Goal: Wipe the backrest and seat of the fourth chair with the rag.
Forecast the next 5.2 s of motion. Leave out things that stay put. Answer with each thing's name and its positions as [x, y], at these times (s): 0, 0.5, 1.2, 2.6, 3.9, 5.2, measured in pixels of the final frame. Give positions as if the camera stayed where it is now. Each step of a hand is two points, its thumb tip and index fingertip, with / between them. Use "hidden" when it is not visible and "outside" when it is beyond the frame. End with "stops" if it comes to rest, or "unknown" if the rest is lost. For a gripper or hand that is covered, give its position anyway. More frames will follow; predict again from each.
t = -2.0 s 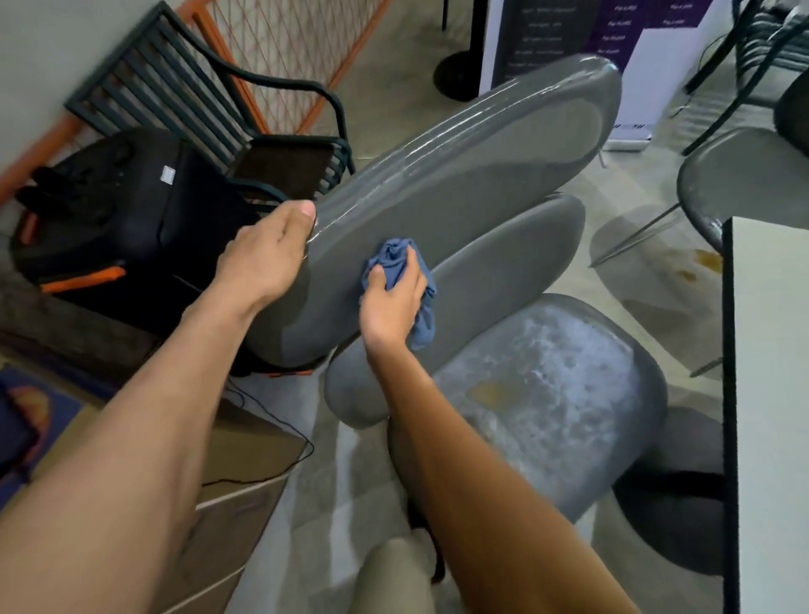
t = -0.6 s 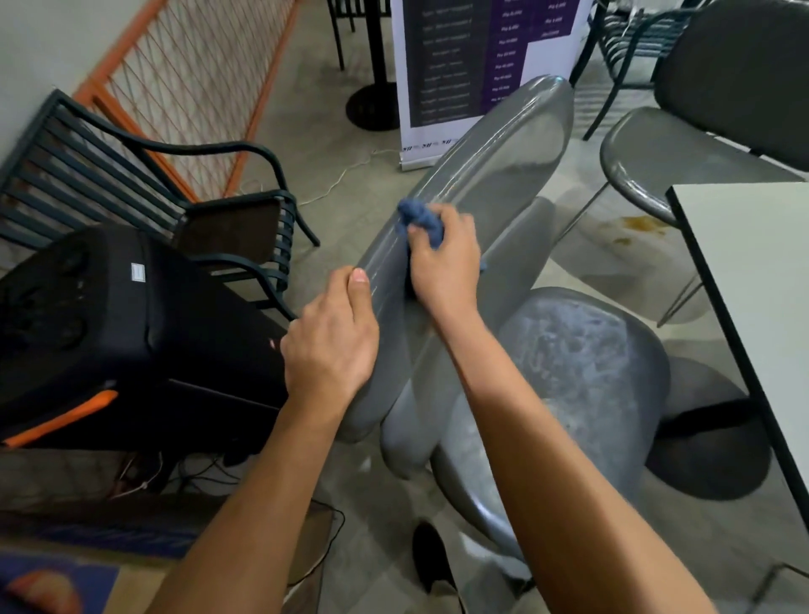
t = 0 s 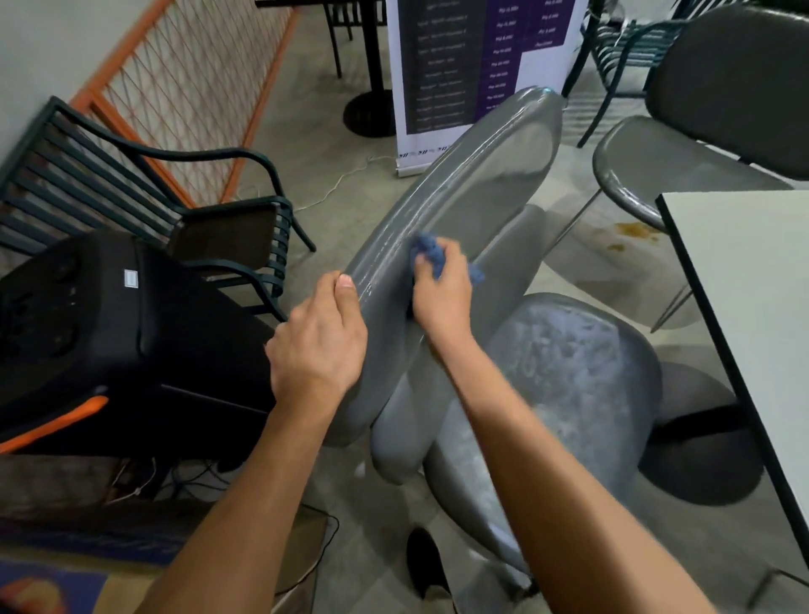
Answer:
blue cloth rag: [440, 260] [454, 459] [702, 482] [521, 383] [434, 425] [434, 359]
left hand: [341, 277]/[341, 275] [352, 302]/[341, 282] [687, 529]/[647, 472] [538, 395]/[503, 379] [428, 438]/[439, 421] [434, 359]/[443, 345]
right hand: [419, 260]/[419, 249] [446, 425]/[442, 423] [710, 431]/[689, 424] [502, 356]/[493, 354] [470, 351]/[453, 311] [469, 320]/[479, 276]

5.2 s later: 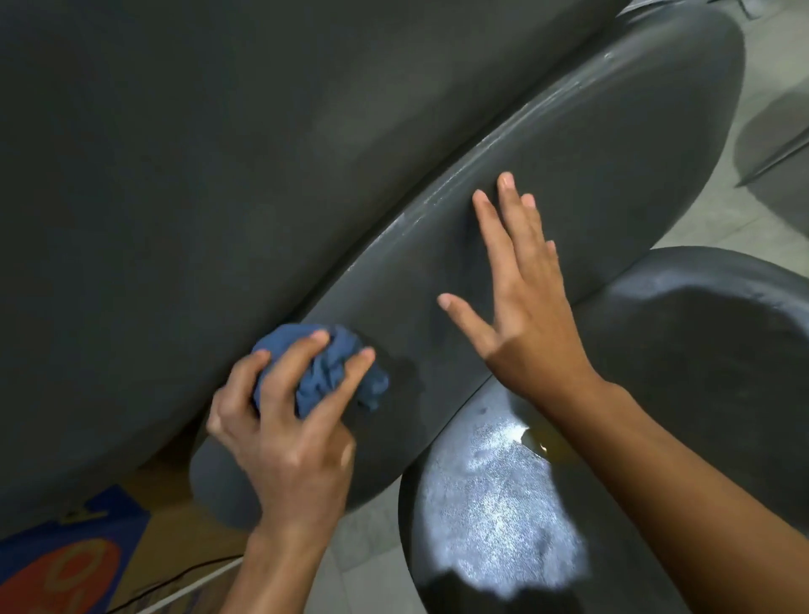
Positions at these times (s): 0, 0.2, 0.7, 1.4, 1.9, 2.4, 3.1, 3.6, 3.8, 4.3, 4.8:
blue cloth rag: [316, 370] [391, 313] [334, 420] [396, 351] [480, 327] [499, 209] [529, 195] [618, 106] [625, 118] [625, 92] [611, 131]
left hand: [310, 371]/[355, 342] [427, 311]/[450, 303] [353, 433]/[379, 425] [411, 361]/[431, 361] [503, 363]/[506, 366] [530, 243]/[532, 257] [547, 177]/[534, 205] [640, 101]/[623, 134] [619, 147]/[662, 129] [452, 241]/[502, 175] [458, 250]/[489, 222]
right hand: [446, 294]/[484, 196] [469, 296]/[485, 200] [499, 300]/[492, 216] [530, 288]/[517, 215] [535, 287]/[530, 215] [532, 302]/[547, 228] [528, 298]/[556, 229] [542, 300]/[552, 235] [667, 232]/[682, 184] [571, 107]/[671, 37] [586, 136]/[650, 88]

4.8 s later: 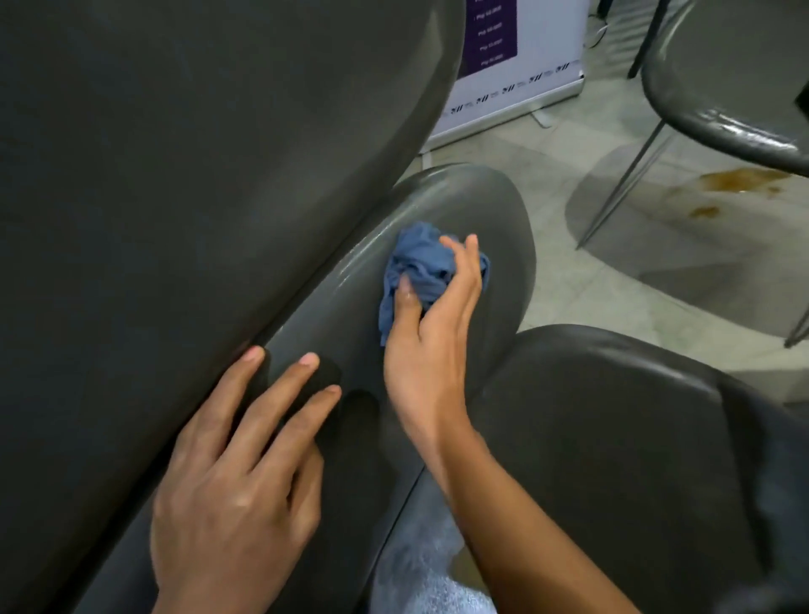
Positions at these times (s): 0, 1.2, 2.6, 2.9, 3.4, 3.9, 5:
blue cloth rag: [427, 272] [514, 303] [440, 429] [447, 421] [456, 410] [463, 390] [518, 264]
left hand: [296, 427]/[329, 385] [332, 403]/[344, 365] [341, 403]/[363, 360] [342, 404]/[363, 360] [348, 420]/[359, 371] [348, 407]/[361, 369] [350, 410]/[370, 368]
right hand: [406, 280]/[448, 233] [517, 278]/[510, 279] [427, 428]/[411, 429] [435, 420]/[425, 419] [451, 403]/[440, 404] [467, 378]/[463, 369] [524, 243]/[519, 237]

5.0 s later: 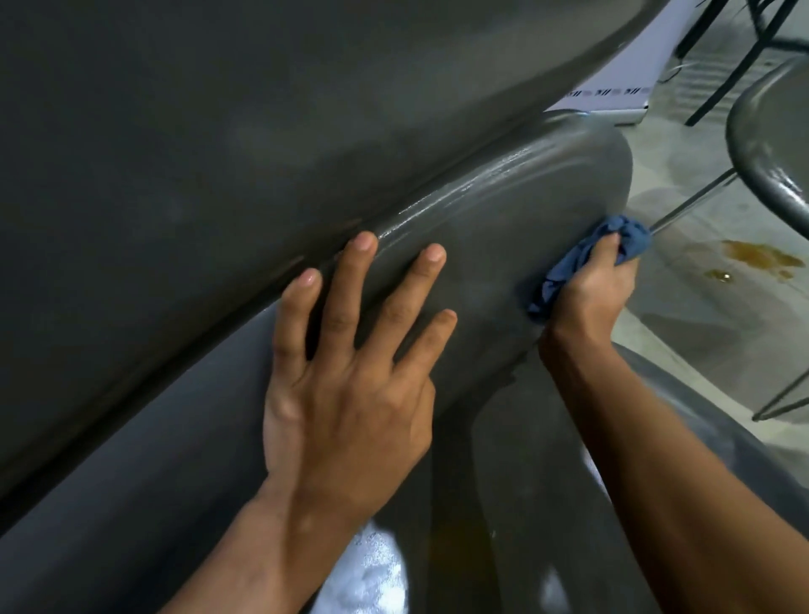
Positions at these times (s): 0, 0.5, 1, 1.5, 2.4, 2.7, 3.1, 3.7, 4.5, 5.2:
blue cloth rag: [594, 256] [566, 155] [338, 333] [210, 492] outside outside outside outside outside outside
left hand: [406, 350]/[439, 311] [371, 384]/[397, 338] [183, 544]/[230, 461] outside outside outside outside outside outside [417, 596]/[402, 536]
right hand: [612, 234]/[604, 227] [533, 157]/[608, 130] [303, 348]/[398, 274] [171, 513]/[275, 415] outside/[99, 562] outside outside outside outside outside/[633, 606]

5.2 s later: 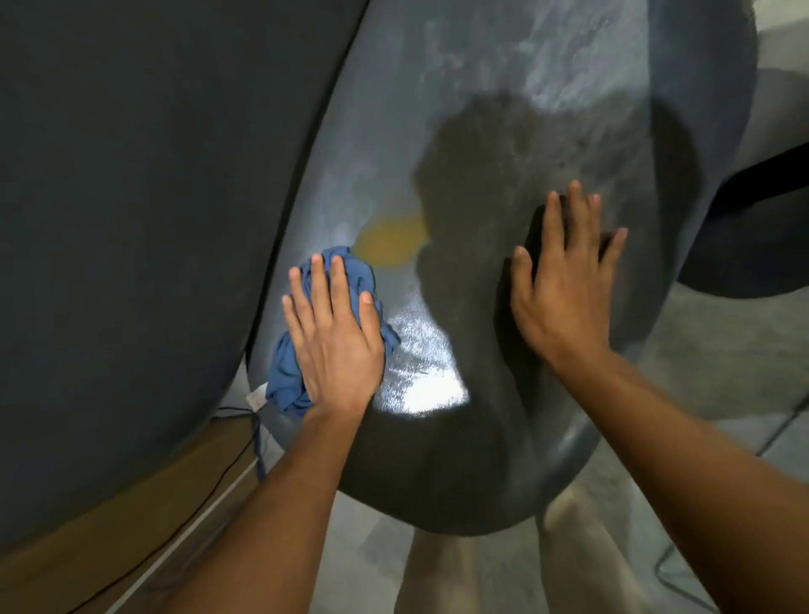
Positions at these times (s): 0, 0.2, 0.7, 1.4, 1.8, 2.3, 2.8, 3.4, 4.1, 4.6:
blue cloth rag: [326, 332] [343, 256] [440, 31] [456, 102] [407, 301] [472, 105] [548, 135] [475, 59] [507, 118] [577, 53]
left hand: [361, 296]/[329, 261] [376, 215]/[345, 182] outside [504, 134]/[521, 86] [464, 304]/[445, 263] [551, 79]/[524, 28] [613, 179]/[625, 111] [525, 20]/outside [532, 131]/[537, 80] [627, 66]/[638, 1]
right hand: [525, 249]/[562, 198] [520, 249]/[560, 201] [518, 252]/[556, 206] [520, 251]/[557, 202] [519, 252]/[555, 203] [548, 306]/[602, 237] [554, 302]/[604, 227] [564, 304]/[630, 230] [575, 297]/[624, 231] [574, 290]/[624, 230]

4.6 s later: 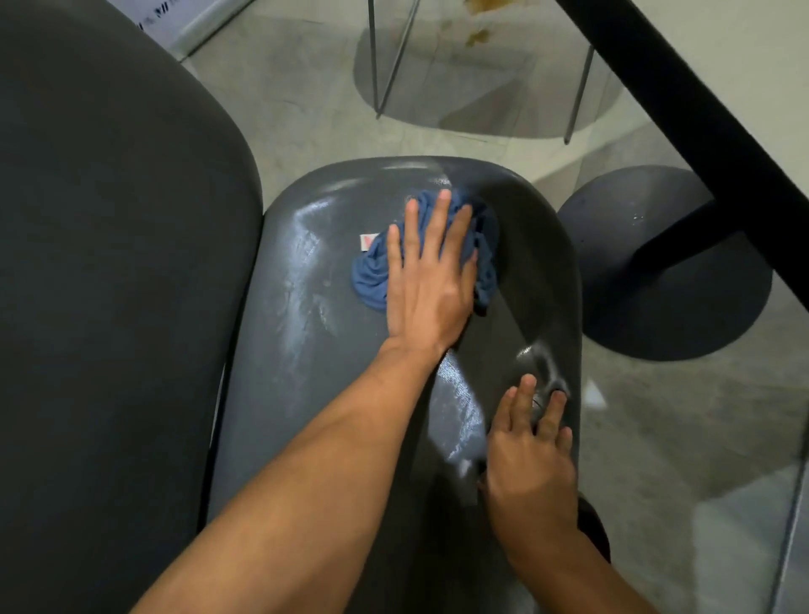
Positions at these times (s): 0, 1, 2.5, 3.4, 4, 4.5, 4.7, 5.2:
blue cloth rag: [427, 253] [485, 246] [486, 291] [476, 506] [478, 517] [405, 541] [486, 588] [298, 564]
left hand: [468, 255]/[459, 211] [529, 268]/[530, 220] [528, 310]/[530, 265] [489, 560]/[503, 508] [533, 580]/[533, 516] [459, 561]/[437, 492] outside/[548, 581] [331, 574]/[315, 505]
right hand: [494, 445]/[518, 380] [511, 436]/[520, 376] [483, 506]/[529, 445] [564, 509]/[575, 464] [570, 499]/[561, 471] [551, 516]/[559, 477] [553, 511]/[550, 477] [492, 558]/[540, 484]

